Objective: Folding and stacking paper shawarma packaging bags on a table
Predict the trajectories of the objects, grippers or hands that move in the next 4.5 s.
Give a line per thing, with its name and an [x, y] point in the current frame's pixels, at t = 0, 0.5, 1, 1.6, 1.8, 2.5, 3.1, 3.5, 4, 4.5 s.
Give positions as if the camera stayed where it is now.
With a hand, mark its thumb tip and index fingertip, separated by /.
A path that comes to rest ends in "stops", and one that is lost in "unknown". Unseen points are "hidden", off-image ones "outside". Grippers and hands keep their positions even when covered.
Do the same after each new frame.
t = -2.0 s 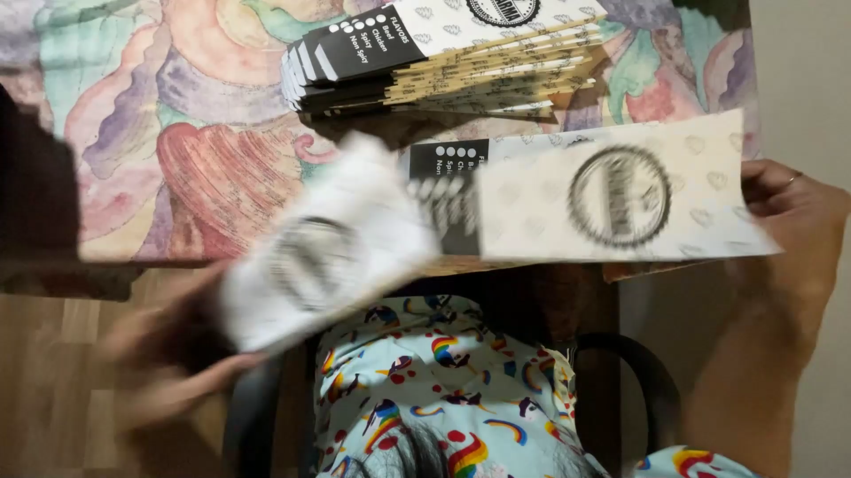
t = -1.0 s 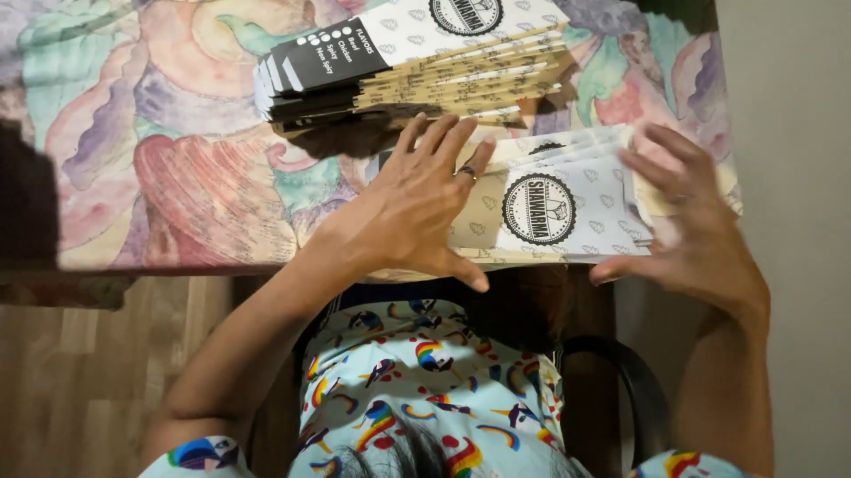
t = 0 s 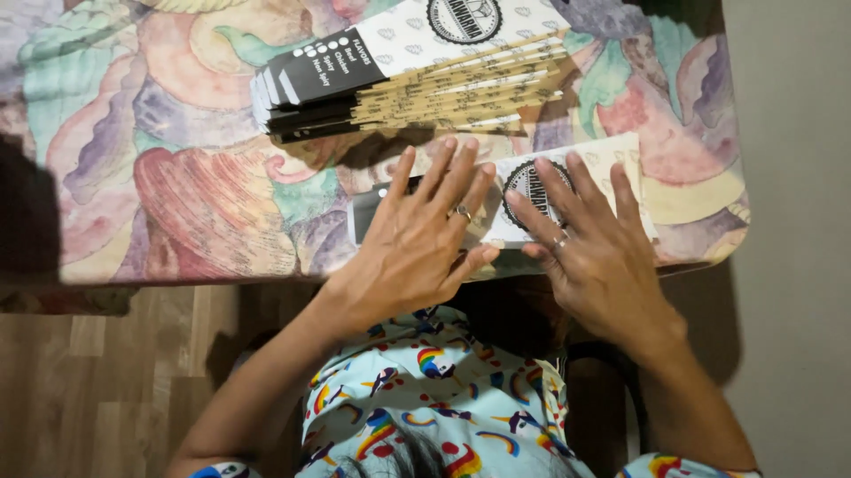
white shawarma paper bag with black end: [529, 194] [521, 188] [523, 185] [523, 198] [524, 198] [593, 198] [560, 201] [504, 203] stops
left hand: [499, 251]/[495, 167] [488, 238]/[496, 173] [490, 234]/[503, 174] [486, 244]/[507, 192] [479, 243]/[498, 189] [410, 221]/[402, 161] [467, 268]/[476, 140] [470, 254]/[475, 136] [471, 253]/[482, 143] [481, 233]/[479, 169]
right hand: [527, 242]/[510, 194] [495, 276]/[492, 257] [605, 241]/[609, 227] [538, 246]/[521, 236] [515, 252]/[521, 239] [567, 228]/[573, 162] [666, 173]/[685, 152] [578, 208]/[611, 127] [544, 251]/[522, 146] [478, 241]/[481, 172]

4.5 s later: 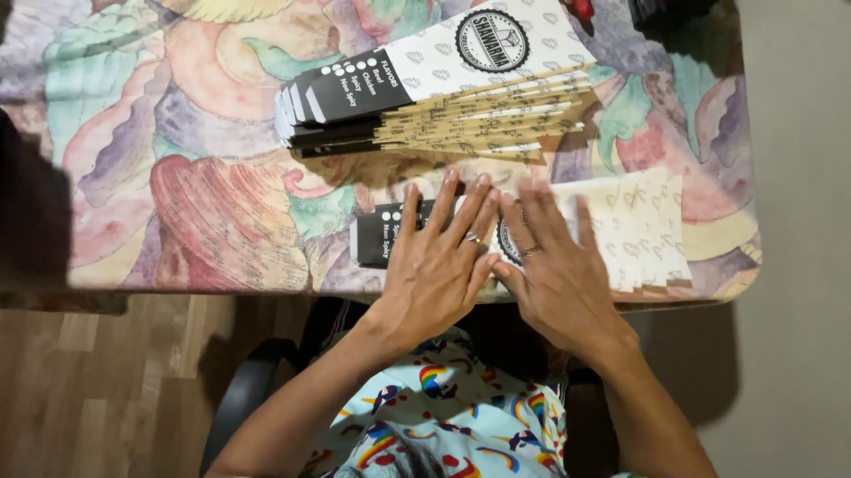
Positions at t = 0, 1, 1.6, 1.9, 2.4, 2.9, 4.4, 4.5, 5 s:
small bunch of nested shawarma paper bags: [480, 44] [481, 40] [547, 104] [527, 190] [464, 246] [417, 250] [241, 211] stops
white shawarma paper bag with black end: hidden hidden hidden hidden hidden [553, 227] [558, 181] [566, 182] [551, 100]
left hand: [496, 255]/[498, 192] [433, 121]/[391, 54] [409, 143]/[419, 29] [410, 254]/[423, 124] [365, 309]/[364, 195] [319, 318]/[319, 235] [467, 215]/[451, 208] [475, 218]/[453, 211] [464, 169]/[459, 164]
right hand: [492, 263]/[499, 194] [651, 263]/[651, 180] [722, 153]/[712, 121] [648, 171]/[668, 156] [607, 224]/[608, 246] [605, 223]/[630, 201] [757, 213]/[776, 209] [672, 245]/[697, 234] unknown

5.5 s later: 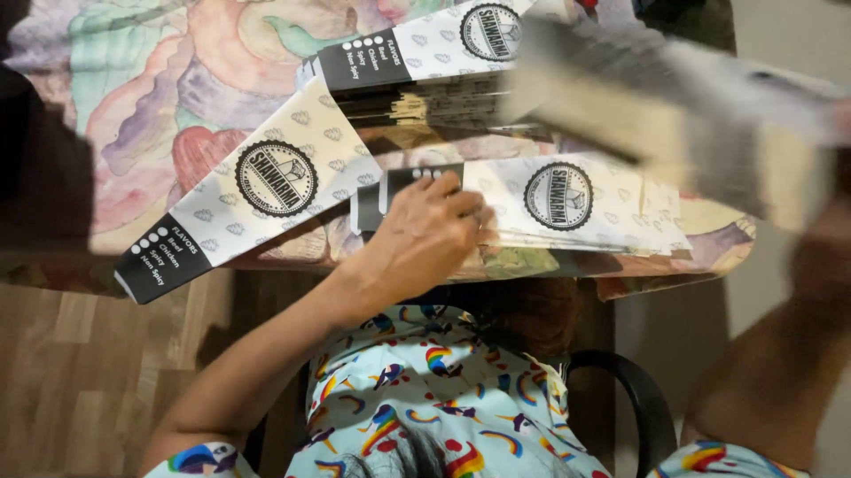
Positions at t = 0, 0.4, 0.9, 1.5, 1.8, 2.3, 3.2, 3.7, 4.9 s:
small bunch of nested shawarma paper bags: [269, 185] [269, 185] [251, 188] [460, 215] [477, 233] [465, 236] [473, 249] [182, 184] [209, 182]
white shawarma paper bag with black end: [549, 197] [561, 200] [562, 202] [553, 189] [547, 181] [536, 166] stops
white shawarma paper bag with black end: hidden hidden hidden hidden hidden hidden [611, 236] [633, 174] [582, 180]
left hand: [496, 233]/[483, 220] [322, 215]/[289, 180] [215, 258]/[170, 204] [370, 261]/[367, 202] [407, 284]/[396, 209] [400, 287]/[388, 217] [404, 296]/[402, 229] [175, 255]/[121, 202] [483, 189]/[467, 183]
right hand: [795, 147]/[793, 126] [546, 253]/[546, 228] [548, 250]/[546, 227] [576, 207]/[596, 176] [603, 216]/[609, 187] [579, 219]/[594, 201] [601, 228]/[614, 185] [727, 210]/[750, 183] [730, 178]/[731, 178]

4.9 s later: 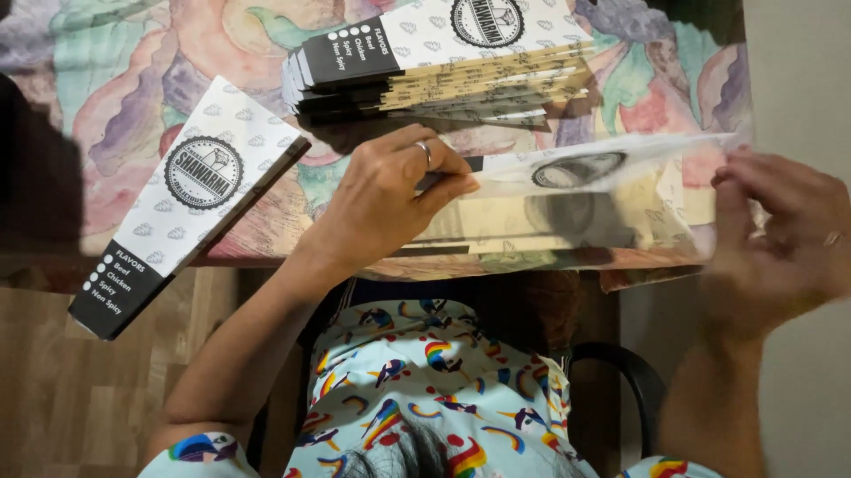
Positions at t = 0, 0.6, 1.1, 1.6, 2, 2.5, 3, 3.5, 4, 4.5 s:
small bunch of nested shawarma paper bags: [198, 182] [198, 182] [198, 182] [198, 182] [201, 186] [357, 225] [447, 245] [404, 236] [208, 196] [208, 196]
white shawarma paper bag with black end: [578, 169] [544, 90] [548, 202] [556, 195] [556, 196] [553, 199] [553, 199] [553, 199] [553, 199] hidden
white shawarma paper bag with black end: hidden hidden hidden hidden hidden hidden hidden [533, 219] [592, 170] [559, 188]
left hand: [476, 181]/[460, 175] [449, 123]/[449, 118] [475, 225]/[460, 220] [217, 244]/[143, 166] [203, 256]/[132, 178] [280, 289]/[262, 220] [397, 292]/[382, 203] [339, 290]/[323, 201] [250, 246]/[146, 151] [482, 234]/[462, 212]

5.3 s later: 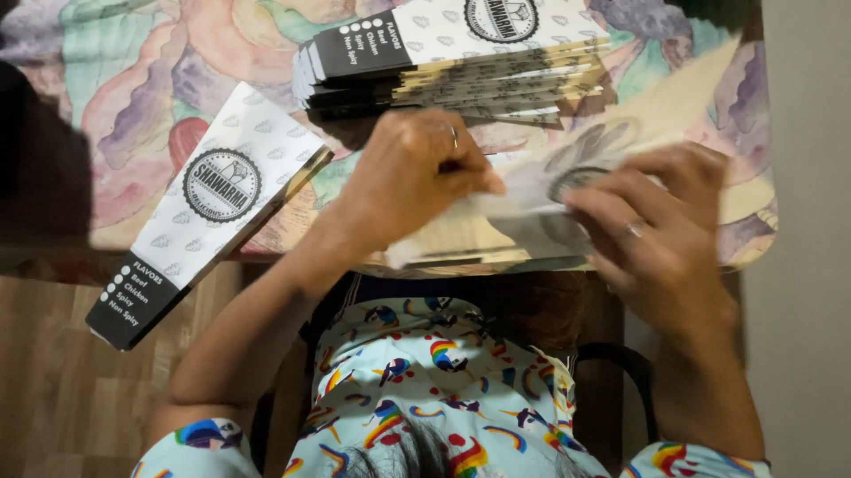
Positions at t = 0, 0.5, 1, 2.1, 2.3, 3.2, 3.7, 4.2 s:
small bunch of nested shawarma paper bags: [215, 193] [215, 193] [215, 193] [357, 211] [430, 237] [226, 207] [442, 253] [453, 264]
white shawarma paper bag with black end: [588, 149] [554, 151] [566, 178] [566, 172] [566, 172] [566, 172] hidden hidden
white shawarma paper bag with black end: hidden hidden hidden hidden hidden [601, 167] [565, 171] [565, 171]
left hand: [502, 177]/[477, 176] [486, 176]/[497, 169] [447, 264]/[415, 274] [300, 279]/[245, 196] [393, 290]/[373, 201] [214, 272]/[150, 195] [397, 296]/[385, 222] [434, 312]/[421, 215]

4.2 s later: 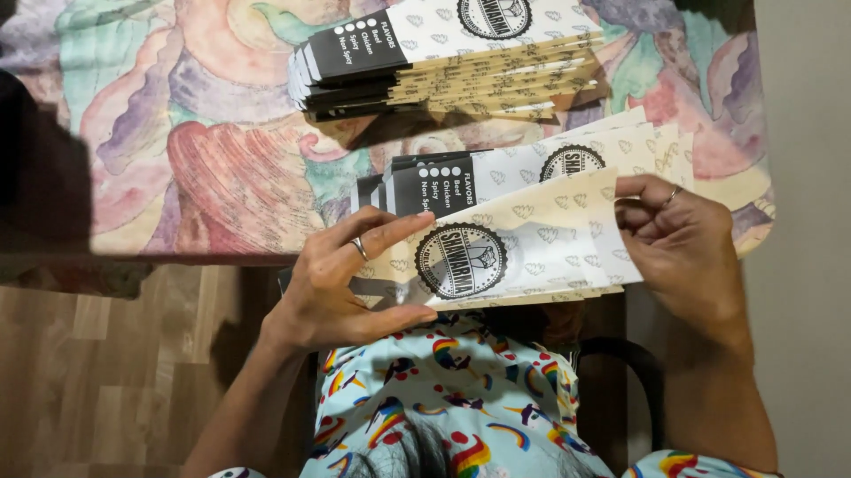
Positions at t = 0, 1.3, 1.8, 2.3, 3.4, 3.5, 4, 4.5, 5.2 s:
small bunch of nested shawarma paper bags: [455, 263] [451, 241] [549, 184] [566, 195] hidden hidden hidden hidden hidden
white shawarma paper bag with black end: hidden [607, 226] hidden hidden [612, 159] [599, 157] [567, 178] [562, 190] [562, 192]
left hand: [437, 311]/[422, 215] [416, 283]/[410, 194] [517, 240]/[538, 127] [577, 265]/[577, 110] [526, 190]/[510, 180] [511, 163]/[503, 166] [500, 176]/[494, 185] [426, 183]/[397, 187] [488, 243]/[487, 189]
right hand: [592, 226]/[595, 211] [665, 208]/[657, 203] unknown

